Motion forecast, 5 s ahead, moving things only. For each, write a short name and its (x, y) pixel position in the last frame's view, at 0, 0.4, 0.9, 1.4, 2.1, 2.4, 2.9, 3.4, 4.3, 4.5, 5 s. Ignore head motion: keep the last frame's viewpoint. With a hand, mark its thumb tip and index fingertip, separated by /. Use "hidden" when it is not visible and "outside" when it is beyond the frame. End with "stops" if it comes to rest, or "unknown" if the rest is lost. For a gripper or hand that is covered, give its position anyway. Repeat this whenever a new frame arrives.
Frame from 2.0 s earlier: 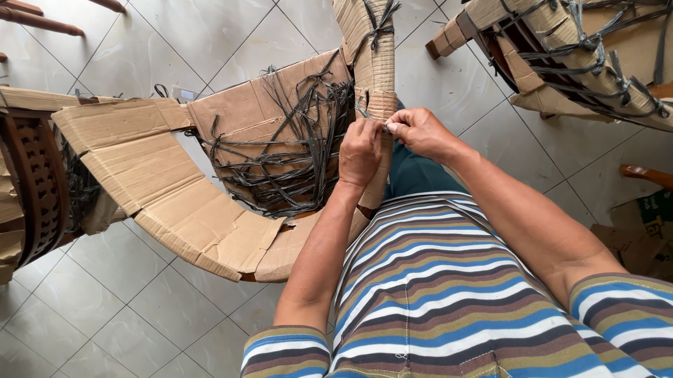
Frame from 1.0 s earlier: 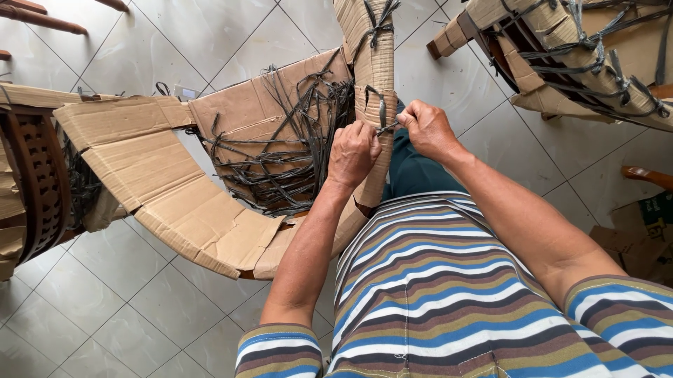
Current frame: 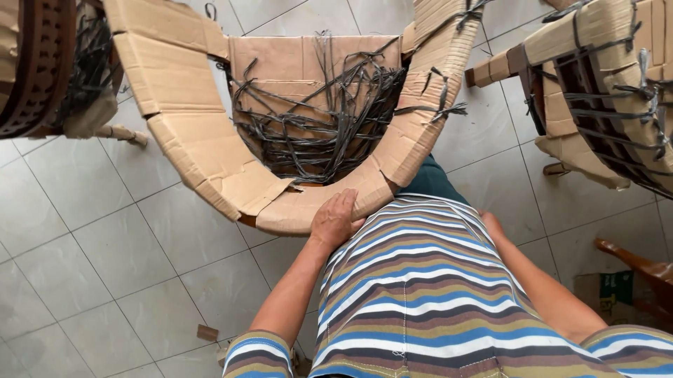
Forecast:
black plastic tie string: hidden hidden hidden (336, 121) (331, 124) (328, 137) (314, 176) (328, 187) (287, 173) (277, 178) (264, 179)
left hand: (364, 223)/(355, 191) (349, 190)/(337, 190) (334, 192)/(327, 192) (324, 190)/(319, 195) (326, 191)/(319, 193) (330, 193)/(314, 184) (329, 194)/(327, 184) (309, 158)/(317, 158) (202, 162)/(216, 163) (181, 170)/(196, 172) (135, 180)/(154, 177)
right hand: (470, 211)/(470, 218) (487, 113)/(482, 116) (358, 121)/(356, 119) (348, 139)/(351, 135) (334, 129)/(327, 125) (332, 142)/(326, 135) (330, 178)/(321, 169) (338, 198)/(333, 185) (372, 176)/(368, 179) (371, 175)/(373, 178) (389, 175)/(393, 180)

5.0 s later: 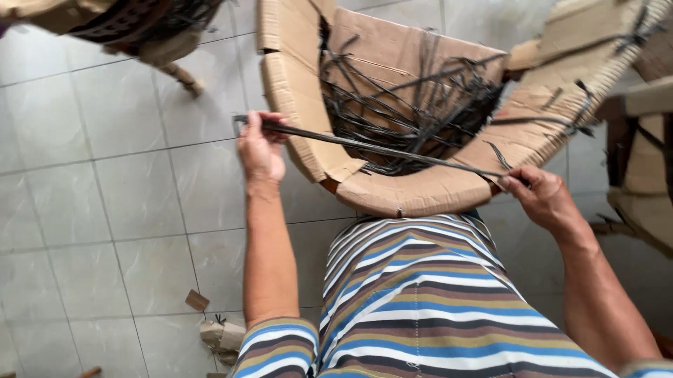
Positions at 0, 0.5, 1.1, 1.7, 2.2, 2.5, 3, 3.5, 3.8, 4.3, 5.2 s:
black plastic tie string: (379, 149) (391, 152) (412, 163) (487, 160) (449, 160) (495, 194) (580, 270) hidden hidden hidden (470, 133)
left hand: (252, 113)/(269, 116) (228, 113)/(244, 118) (221, 107)/(240, 109) (437, 163)/(440, 129) (440, 139)/(453, 148) (465, 166)/(465, 169) (476, 171)/(470, 175) (457, 164)/(444, 164) (456, 156)/(451, 160) (461, 153)/(452, 169) (485, 135)/(485, 138)
right hand: (504, 180)/(504, 187) (567, 180)/(563, 196) (605, 201)/(605, 215) (555, 178)/(556, 160) (461, 171)/(454, 142) (537, 219)/(523, 218) (634, 273)/(626, 261) (487, 201)/(479, 199) (477, 197)/(469, 198) (494, 232)/(484, 234) (490, 194)/(479, 197)

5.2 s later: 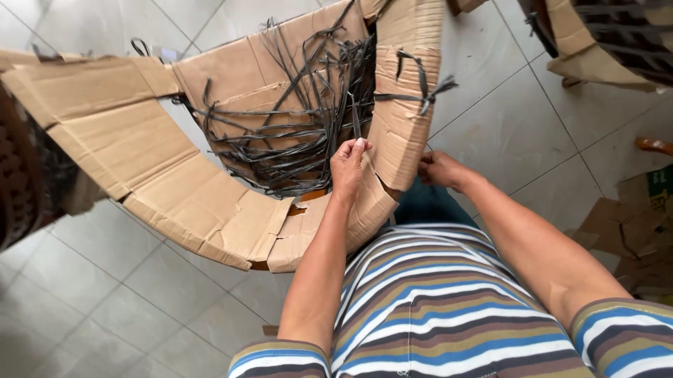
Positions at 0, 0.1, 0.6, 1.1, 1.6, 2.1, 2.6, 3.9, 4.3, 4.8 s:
black plastic tie string: (357, 128) (360, 131) (396, 163) (417, 195) (402, 188) (406, 174) (400, 189) (417, 186) (409, 191) (398, 178)
left hand: (362, 137)/(365, 138) (364, 144)/(368, 145) (392, 175)/(394, 174) (373, 158)/(377, 158) (410, 182)/(410, 190) (398, 168)/(398, 179) (390, 166)/(398, 177) (399, 172)/(391, 178) (403, 175)/(393, 187) (400, 169)/(396, 179)
right hand: (416, 163)/(410, 168) (419, 168)/(415, 172) (433, 194)/(427, 202) (431, 202)/(427, 208) (408, 188)/(407, 190) (418, 190)/(424, 200) (419, 200)/(420, 210) (485, 186)/(480, 204) (411, 203)/(407, 177) (404, 188)/(402, 170)

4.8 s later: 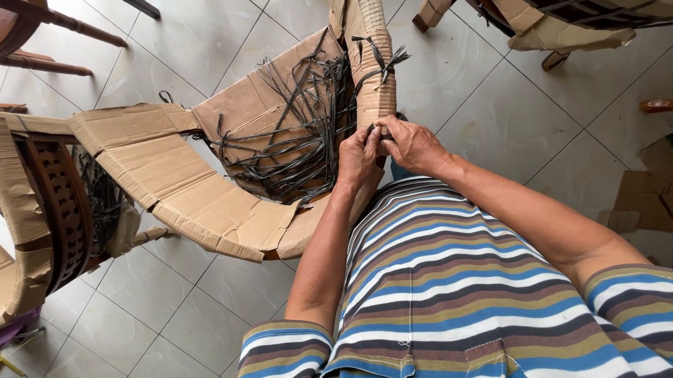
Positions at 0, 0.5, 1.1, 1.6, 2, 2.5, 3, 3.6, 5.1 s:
black plastic tie string: (377, 134) (373, 139) (376, 147) (376, 147) (379, 141) (372, 141) (376, 140) (392, 142) (376, 132)
left hand: (378, 126)/(378, 139) (371, 121)/(372, 134) (383, 157)/(372, 147) (382, 156)/(371, 145) (377, 147)/(370, 148) (353, 138)/(363, 144) (373, 144)/(374, 148) (374, 136)/(377, 146) (383, 132)/(376, 130)
right hand: (383, 141)/(378, 125) (379, 140)/(381, 141) (382, 142)/(379, 144) (381, 140)/(379, 145) (379, 138)/(378, 141) (381, 138)/(379, 142) (380, 137)/(382, 140) (442, 142)/(442, 148) (387, 130)/(389, 136)

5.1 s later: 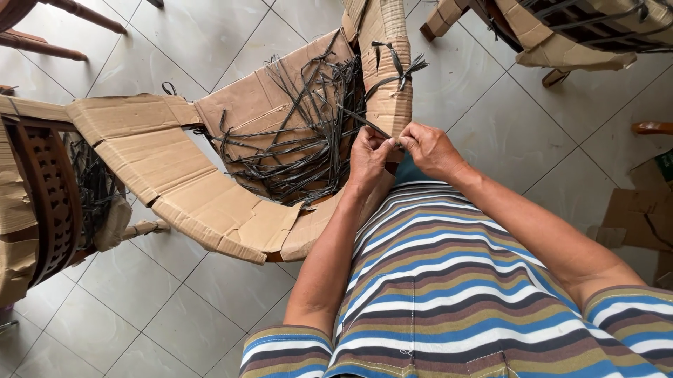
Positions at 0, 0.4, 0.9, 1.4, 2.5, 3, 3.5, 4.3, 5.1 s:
black plastic tie string: (386, 138) (389, 135) (388, 139) (390, 140) (390, 145) (394, 148) (403, 142) stops
left hand: (395, 138)/(388, 136) (389, 143)/(376, 125) (389, 149)/(377, 124) (388, 149)/(386, 126) (391, 154)/(389, 154) (388, 161)/(385, 161) (311, 200)/(306, 197) (230, 227)/(205, 238) (226, 229)/(204, 243)
right hand: (399, 136)/(401, 143) (393, 136)/(398, 138) (394, 144)/(393, 142) (395, 144)/(401, 146) (395, 141)/(399, 143) (401, 126)/(410, 135) (444, 142)/(441, 146) (321, 151)/(317, 153) (325, 130)/(327, 121)

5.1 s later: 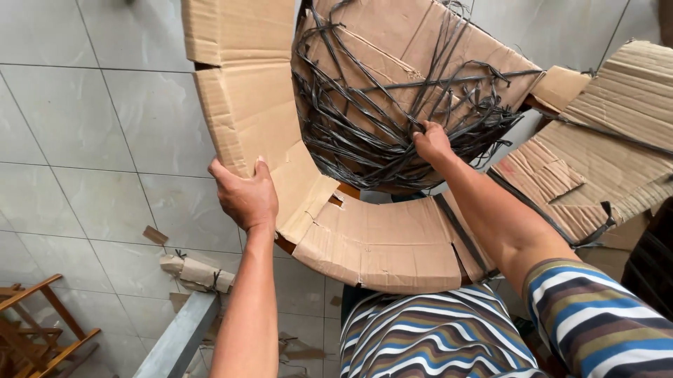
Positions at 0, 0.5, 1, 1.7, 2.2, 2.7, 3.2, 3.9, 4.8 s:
black plastic tie string: (416, 126) (409, 127) (312, 233) (380, 289) (428, 331) (415, 337) (397, 335) (387, 270) hidden
left hand: (260, 165)/(223, 159) (261, 166)/(222, 160) (298, 207)/(305, 189) (374, 296)/(357, 293) (351, 272)/(332, 263) (341, 251)/(318, 245) (327, 230)/(320, 225) (339, 214)/(333, 203) (370, 200)/(364, 202)
right hand: (416, 132)/(424, 121) (416, 136)/(412, 124) (324, 264)/(312, 245) (391, 309)/(376, 297) (536, 370)/(531, 369) outside outside/(460, 371) (388, 273)/(386, 267) (369, 250)/(363, 247)

